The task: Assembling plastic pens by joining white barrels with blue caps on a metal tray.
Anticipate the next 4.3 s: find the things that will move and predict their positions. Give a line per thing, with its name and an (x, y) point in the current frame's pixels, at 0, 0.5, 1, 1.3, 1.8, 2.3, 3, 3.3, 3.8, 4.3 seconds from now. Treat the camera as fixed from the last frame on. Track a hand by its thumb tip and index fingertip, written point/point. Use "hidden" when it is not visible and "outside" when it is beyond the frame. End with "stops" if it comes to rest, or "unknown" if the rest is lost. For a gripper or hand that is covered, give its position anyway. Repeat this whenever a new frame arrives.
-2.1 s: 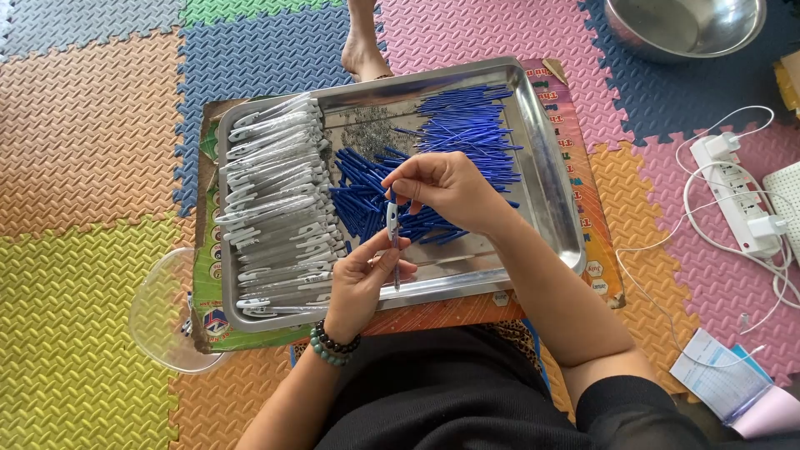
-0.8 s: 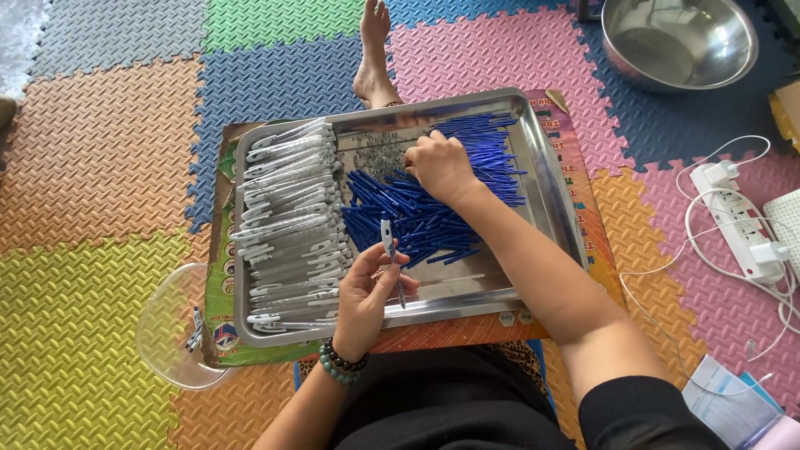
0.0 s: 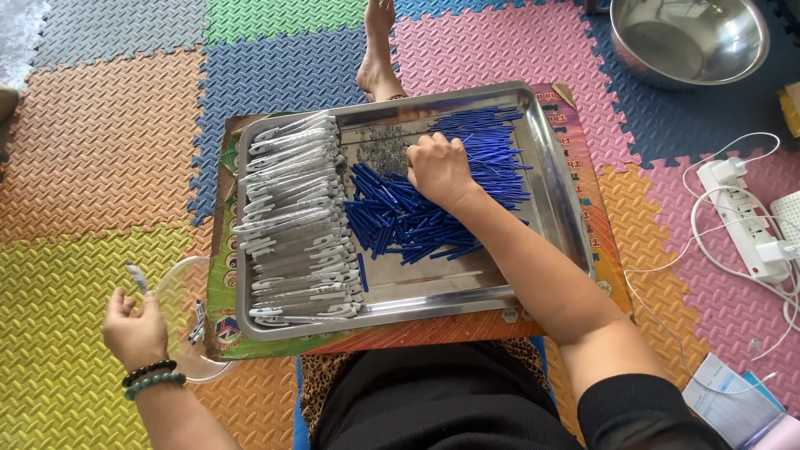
white pen barrel: hidden (284, 220) (277, 217) (278, 220) (387, 242) (400, 251) stops
left hand: (151, 297)/(118, 290) (243, 244)/(234, 218) (240, 231)/(226, 218) (226, 215)/(221, 202) (382, 221)/(379, 190) (404, 237)/(399, 202) (409, 243)/(406, 207) (401, 234)/(397, 201) (401, 258)/(389, 221) (404, 261)/(394, 228)
right hand: (414, 165)/(419, 160) (413, 171)/(420, 169) (416, 164)/(410, 149) (411, 159)/(409, 136) (407, 162)/(405, 140) (410, 199)/(402, 188) (457, 163)/(440, 141) (468, 157)/(462, 146) (416, 166)/(419, 159) (418, 171)/(421, 169)

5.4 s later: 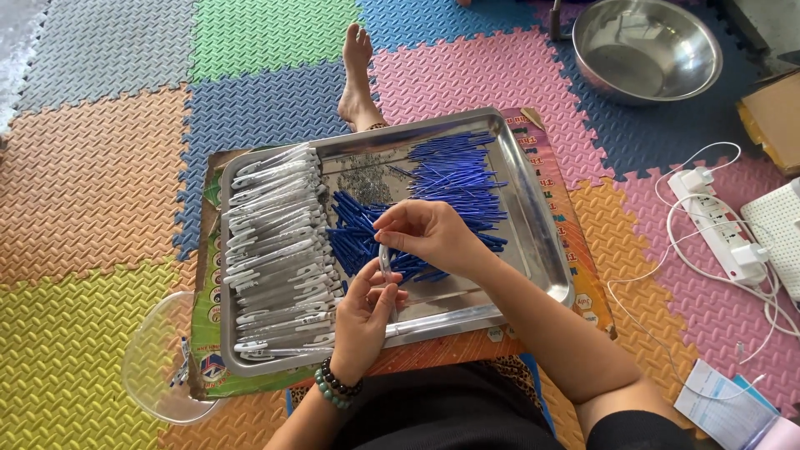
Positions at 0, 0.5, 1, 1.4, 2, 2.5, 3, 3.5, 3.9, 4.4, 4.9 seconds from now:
blue pen cap: hidden hidden hidden hidden hidden hidden hidden (413, 240) (401, 238) (396, 234) (393, 238)
right hand: (383, 242)/(378, 228) (393, 257)/(386, 249) (460, 186)/(460, 181) (410, 218)/(411, 215) (402, 241)/(401, 238) (457, 219)/(456, 213) (490, 244)/(491, 240) (425, 228)/(423, 229) (401, 225)/(401, 209) (398, 219)/(393, 214) (394, 231)/(390, 226)

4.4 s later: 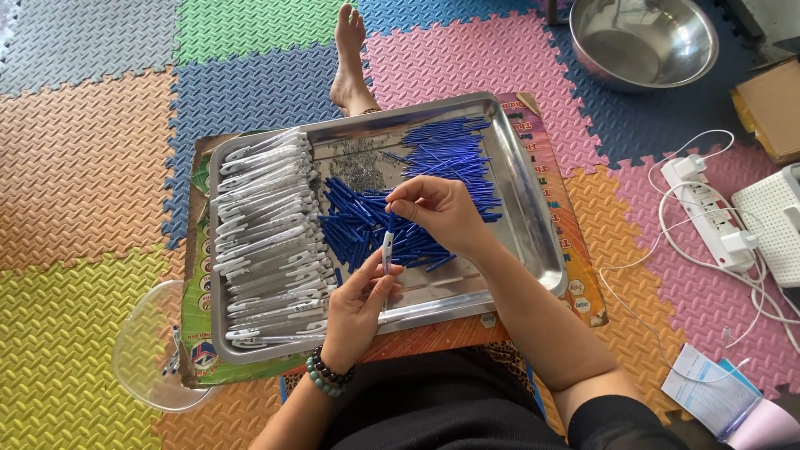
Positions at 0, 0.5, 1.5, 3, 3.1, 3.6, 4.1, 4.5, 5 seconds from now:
white pen barrel: (386, 266) (385, 268) (388, 260) (385, 264) (383, 264) (94, 316) hidden hidden hidden
left hand: (389, 281)/(383, 245) (389, 283)/(382, 246) (390, 285)/(389, 257) (385, 280)/(386, 256) (383, 280)/(385, 257) (107, 322)/(86, 306) (156, 298)/(136, 280) (269, 285)/(273, 272) (287, 270)/(288, 254)
right hand: (394, 206)/(389, 200) (390, 217)/(386, 212) (396, 208)/(391, 202) (390, 215)/(390, 214) (387, 212)/(386, 211) (403, 200)/(398, 195) (360, 189)/(362, 188) (366, 201)/(373, 193) (390, 191)/(389, 183)

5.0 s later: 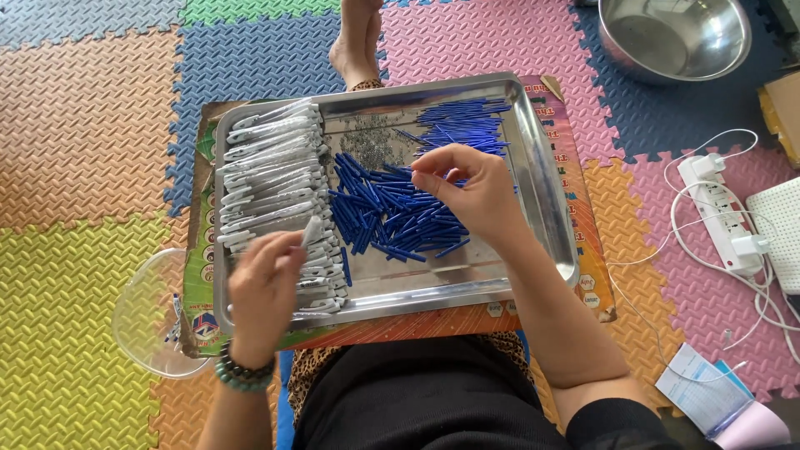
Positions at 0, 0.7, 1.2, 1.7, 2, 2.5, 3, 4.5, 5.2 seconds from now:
white pen barrel: (304, 243) (387, 258) (389, 252) (389, 251) (388, 249) (392, 256) (396, 258) (387, 257) (393, 250)
thin blue ink refill: hidden hidden hidden hidden (447, 153) (443, 177) (430, 196) hidden (391, 198)
blue pen cap: hidden hidden hidden hidden hidden hidden hidden (473, 205) (441, 158)
left hand: (301, 250)/(303, 234) (387, 264)/(396, 245) (391, 256)/(396, 236) (388, 255)/(393, 236) (387, 255)/(394, 237) (394, 267)/(399, 243) (400, 269)/(404, 248) (382, 256)/(379, 229) (388, 251)/(386, 221)
right hand: (415, 176)/(415, 168) (397, 221)/(397, 215) (470, 153)/(472, 151) (472, 151)/(471, 145) (474, 150)/(481, 149) (469, 157)/(473, 154) (451, 176)/(459, 169) (478, 217)/(483, 210) (387, 184)/(397, 170)

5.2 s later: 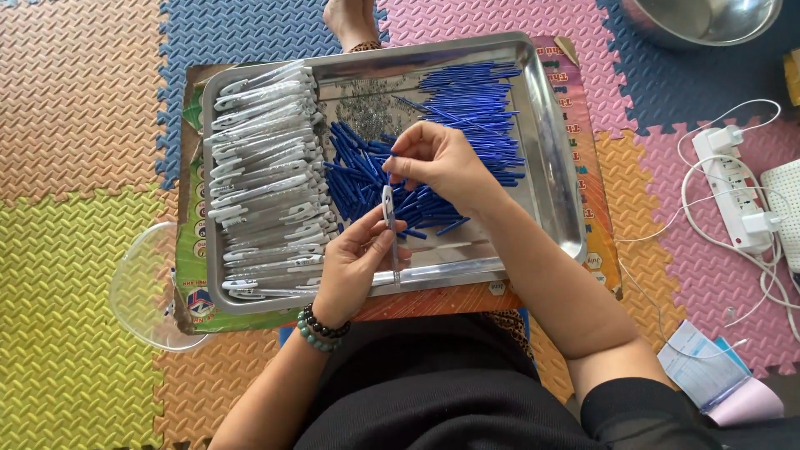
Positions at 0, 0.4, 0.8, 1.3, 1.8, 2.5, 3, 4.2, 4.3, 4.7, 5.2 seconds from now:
white pen barrel: (392, 233) (398, 240) (396, 229) (373, 188) (370, 193) (359, 217) (374, 231) (394, 236) (396, 235) (396, 237) (401, 242)
thin blue ink refill: (390, 179) (412, 160) (443, 135) (457, 135) (453, 144) (458, 170) (461, 193) hidden hidden hidden (423, 126)
blue pen cap: (443, 136) (422, 105) (471, 73) (492, 76) (485, 82) hidden hidden hidden hidden hidden (472, 115)
left hand: (387, 234)/(386, 202) (393, 241)/(393, 209) (392, 216)/(395, 187) (365, 174)/(369, 156) (363, 190)/(358, 162) (359, 223)/(352, 195) (375, 237)/(370, 209) (399, 244)/(391, 212) (402, 245)/(394, 214) (399, 247)/(392, 215) (403, 250)/(399, 219)
right hand: (386, 164)/(396, 149) (422, 116)/(433, 111) (469, 88)/(482, 83) (489, 87)/(503, 83) (485, 94)/(496, 88) (431, 115)/(430, 112) (410, 141)/(401, 129) (460, 147)/(454, 138) (439, 157)/(463, 152) (460, 164)/(465, 162) (430, 123)/(428, 112)

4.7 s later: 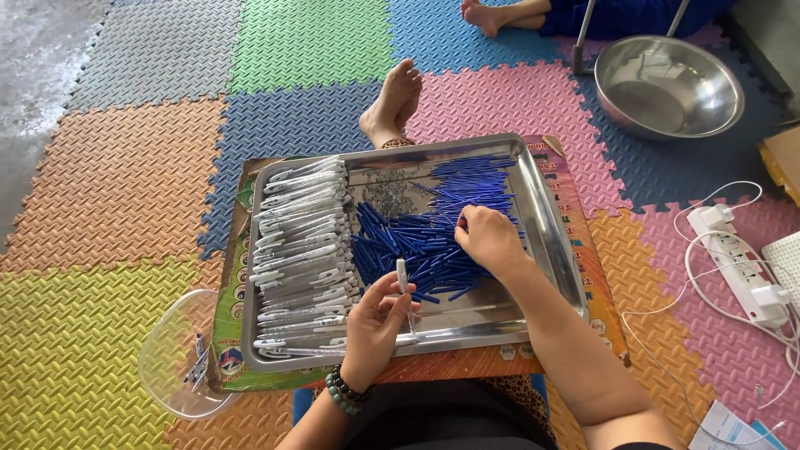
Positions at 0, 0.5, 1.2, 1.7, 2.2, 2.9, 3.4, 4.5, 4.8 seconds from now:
thin blue ink refill: hidden (428, 199) (413, 228) (406, 251) (407, 263) hidden hidden hidden hidden
blue pen cap: hidden (468, 190) (450, 219) (432, 241) (428, 225) (414, 255) (410, 237) (403, 251) (402, 251)
right hand: (463, 229)/(468, 228) (434, 196)/(432, 188) (416, 221)/(414, 219) (414, 258)/(410, 256) (426, 233)/(408, 219) (419, 255)/(416, 257) (407, 249)/(401, 238) (403, 247)/(401, 249) (405, 247)/(400, 250)

